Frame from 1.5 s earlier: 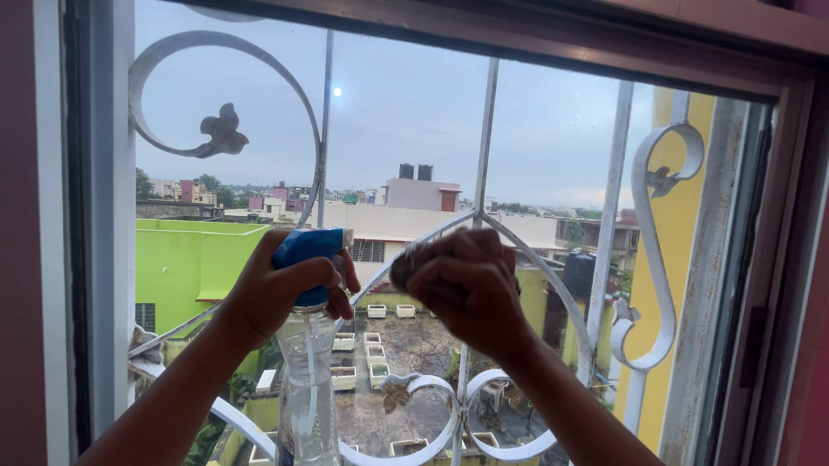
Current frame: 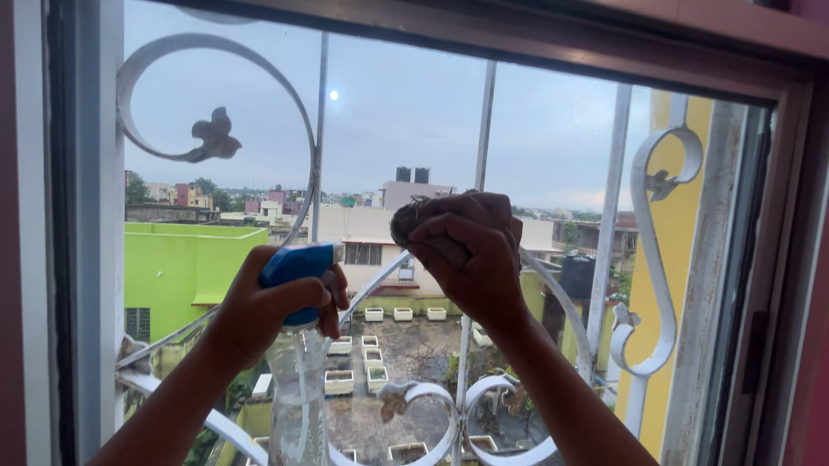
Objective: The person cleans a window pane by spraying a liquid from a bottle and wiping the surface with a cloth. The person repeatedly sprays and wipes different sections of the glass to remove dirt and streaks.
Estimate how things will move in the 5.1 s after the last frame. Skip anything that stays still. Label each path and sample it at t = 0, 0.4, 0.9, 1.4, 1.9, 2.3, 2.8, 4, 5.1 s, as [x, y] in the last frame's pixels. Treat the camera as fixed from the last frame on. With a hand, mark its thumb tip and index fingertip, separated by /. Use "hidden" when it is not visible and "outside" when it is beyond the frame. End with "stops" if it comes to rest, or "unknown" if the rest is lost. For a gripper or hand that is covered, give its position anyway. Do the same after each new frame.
clear spray bottle with blue trigger head: [299, 365] [302, 370] [298, 376] [297, 379] [300, 384] [297, 383] [300, 391] [294, 400] [298, 413]
bunched gray-brown cloth: [434, 225] [422, 345] [422, 248] [410, 356] [428, 239] [415, 353] [422, 268] [411, 356] [406, 414]
left hand: [324, 292]/[331, 292] [327, 294]/[334, 292] [323, 297]/[332, 289] [324, 298]/[330, 290] [324, 302]/[333, 293] [322, 303]/[329, 295] [323, 310]/[331, 298] [311, 315]/[326, 314] [317, 329]/[326, 322]
right hand: [411, 246]/[419, 238] [397, 366]/[409, 369] [399, 266]/[409, 258] [390, 385]/[402, 381] [401, 262]/[416, 254] [400, 380]/[408, 377] [402, 288]/[414, 280] [403, 377]/[396, 383] [400, 437]/[390, 429]

